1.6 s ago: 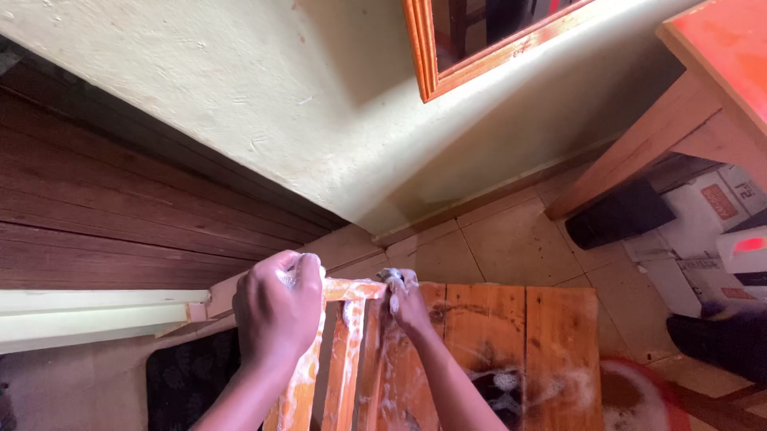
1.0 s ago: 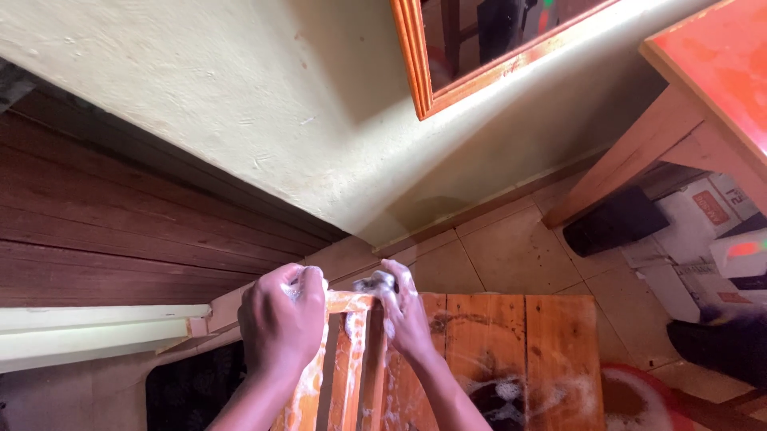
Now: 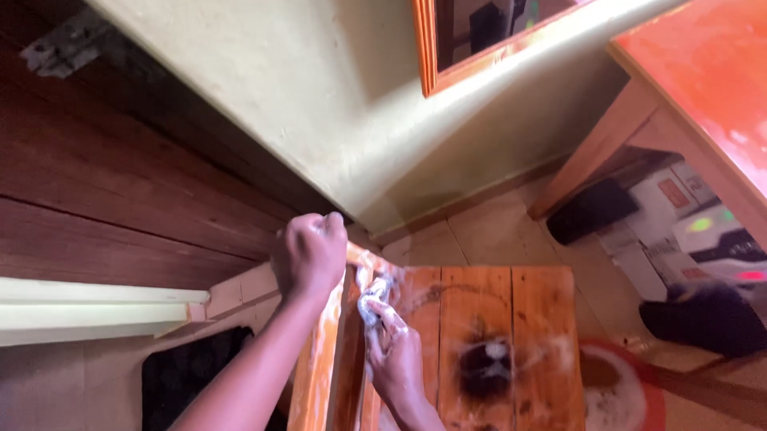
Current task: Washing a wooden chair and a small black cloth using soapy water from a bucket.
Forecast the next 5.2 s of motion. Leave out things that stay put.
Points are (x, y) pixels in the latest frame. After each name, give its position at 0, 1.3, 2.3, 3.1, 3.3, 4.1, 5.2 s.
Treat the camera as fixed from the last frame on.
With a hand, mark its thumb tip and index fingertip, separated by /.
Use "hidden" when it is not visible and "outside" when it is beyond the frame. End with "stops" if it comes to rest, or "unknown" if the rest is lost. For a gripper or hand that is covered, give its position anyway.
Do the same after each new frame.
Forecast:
small black soapy cloth: (375, 296) outside (384, 334) (364, 282) (369, 254) outside (413, 333)
left hand: (331, 215)/(329, 241) (341, 328)/(338, 337) (336, 335)/(321, 347) (338, 330)/(323, 341) stops
right hand: (373, 325)/(371, 302) outside (369, 304)/(349, 304) (362, 299)/(371, 295) (357, 305)/(351, 288) outside (430, 327)/(415, 318)

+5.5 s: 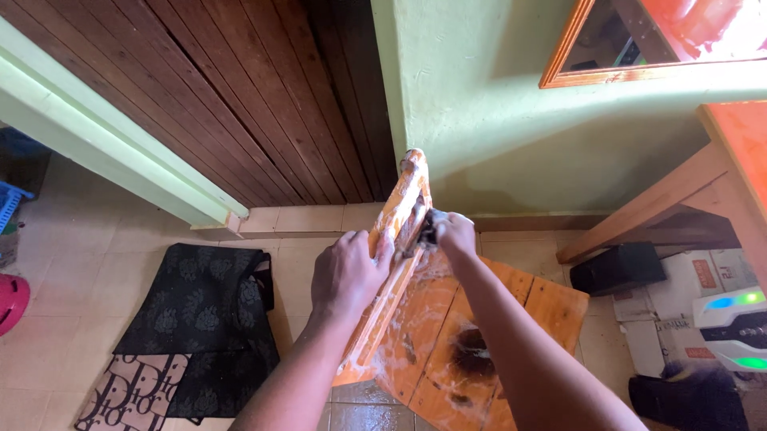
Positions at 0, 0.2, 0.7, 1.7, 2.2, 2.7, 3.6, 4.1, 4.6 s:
small black soapy cloth: (431, 227) (421, 241) (380, 327) (510, 360) (573, 408) (585, 423) (582, 421) outside (602, 424)
left hand: (386, 236)/(367, 249) (386, 235)/(367, 251) (384, 236)/(363, 248) (507, 365)/(492, 346) (564, 402)/(554, 397) (551, 393)/(551, 388) (587, 430)/(575, 396) (559, 414)/(546, 384) outside
right hand: (439, 219)/(434, 225) (423, 237)/(416, 238) (380, 323)/(374, 313) (518, 379)/(510, 353) (584, 422)/(577, 401) outside/(607, 423) outside/(587, 417) outside/(610, 420) outside/(614, 408)

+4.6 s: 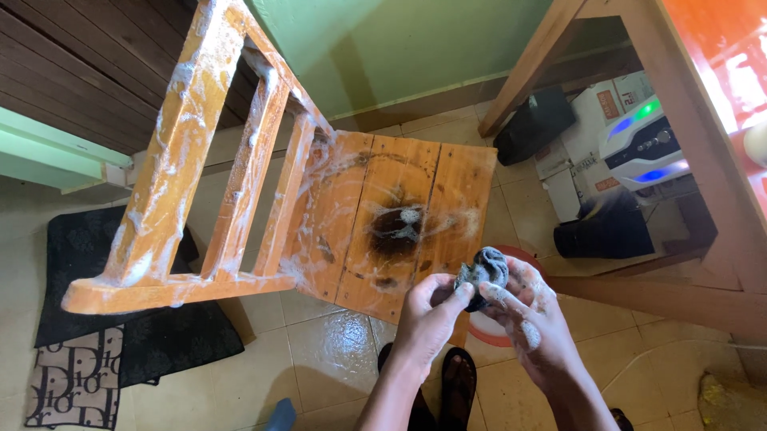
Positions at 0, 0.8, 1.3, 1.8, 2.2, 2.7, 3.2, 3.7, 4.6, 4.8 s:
small black soapy cloth: (483, 275) (469, 297) (452, 301) (455, 294) (457, 293) (468, 286) (510, 276) (582, 323) (559, 346) (560, 340)
left hand: (467, 287)/(469, 288) (449, 284)/(455, 275) (441, 294)/(439, 280) (451, 292)/(449, 288) (442, 283)/(443, 281) (455, 292)/(454, 301) (493, 273)/(489, 277) (537, 294)/(540, 300) (513, 323)/(523, 330) (509, 321)/(526, 332)
right hand: (494, 288)/(495, 258) (501, 283)/(497, 260) (464, 307)/(459, 297) (463, 306)/(469, 292) (455, 313)/(446, 300) (479, 282)/(462, 277) (516, 272)/(508, 263) (599, 317)/(563, 288) (575, 342)/(560, 327) (581, 337)/(567, 320)

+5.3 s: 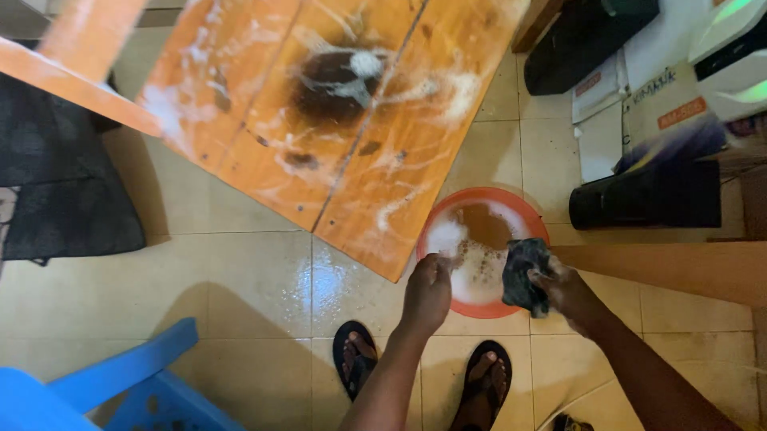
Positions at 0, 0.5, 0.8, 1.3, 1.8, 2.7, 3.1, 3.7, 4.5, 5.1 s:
small black soapy cloth: (526, 275) (507, 259) (478, 266) (449, 256) (494, 245) (277, 266) outside outside hidden hidden
left hand: (443, 261)/(448, 261) (439, 253)/(442, 255) (434, 251)/(435, 251) (434, 247)/(436, 252) (481, 251)/(467, 225) (193, 206)/(282, 225) outside outside unknown
right hand: (532, 271)/(528, 265) (507, 262)/(507, 266) (479, 270)/(477, 270) (460, 255)/(455, 259) (511, 257)/(501, 255) (305, 271)/(274, 231) outside outside outside outside

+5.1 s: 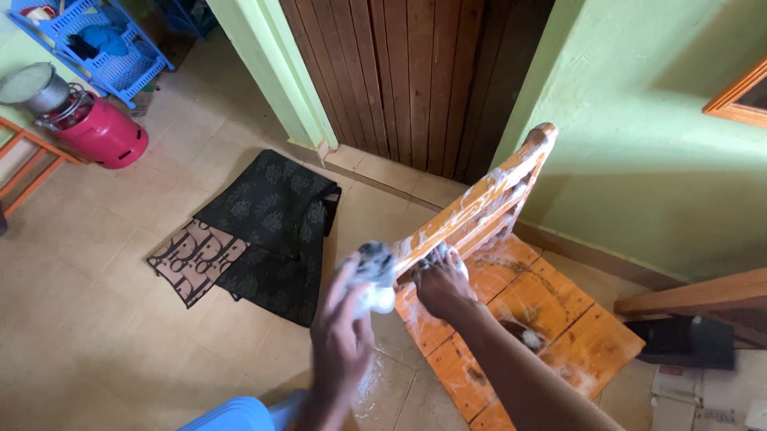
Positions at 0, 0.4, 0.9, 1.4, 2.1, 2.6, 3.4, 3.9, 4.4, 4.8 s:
small black soapy cloth: (374, 275) (380, 288) (378, 289) (383, 299) (383, 293) (391, 311) (393, 319) (392, 324) (388, 316) (377, 303)
left hand: (359, 300)/(362, 280) (365, 291)/(370, 277) (357, 277)/(377, 259) (379, 290)/(378, 268) (409, 315)/(384, 294) (407, 308)/(394, 304) (408, 330)/(396, 306) (395, 307)/(401, 306) (378, 283)/(390, 271) (380, 276)/(389, 281)
right hand: (415, 279)/(409, 275) (416, 274)/(415, 263) (413, 276)/(415, 258) (412, 276)/(417, 256) (411, 274)/(415, 263) (414, 273)/(416, 262) (401, 282)/(406, 262) (396, 286)/(400, 264) (397, 287)/(404, 262) (400, 287)/(405, 256)

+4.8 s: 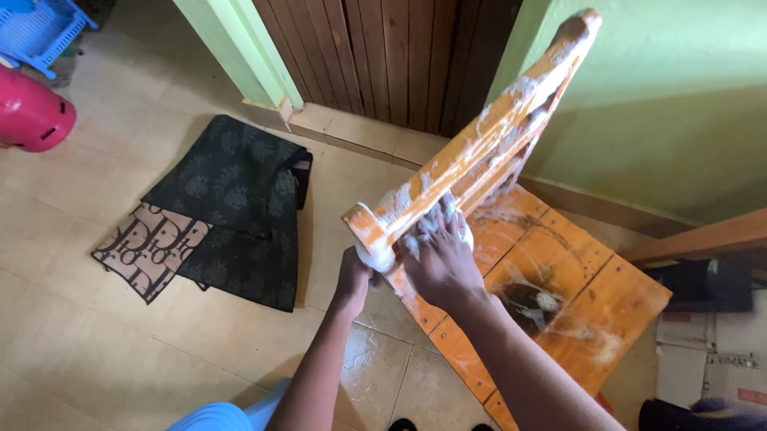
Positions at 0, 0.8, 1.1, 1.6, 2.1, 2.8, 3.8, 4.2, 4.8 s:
small black soapy cloth: (374, 275) (386, 180) (393, 210) (394, 207) (404, 226) (425, 310) (405, 256) (414, 299) (411, 247)
left hand: (375, 242)/(386, 247) (361, 193)/(376, 192) (414, 208)/(398, 200) (405, 220)/(369, 187) (408, 253)/(405, 227) (433, 355)/(439, 319) (362, 211)/(372, 211) (353, 219)/(353, 206) (328, 198)/(372, 193)
right hand: (404, 252)/(406, 213) (404, 243)/(406, 208) (403, 244)/(411, 205) (400, 245)/(404, 203) (402, 246)/(402, 209) (450, 343)/(429, 321) (398, 267)/(384, 241) (417, 310)/(402, 286) (413, 255)/(397, 226)

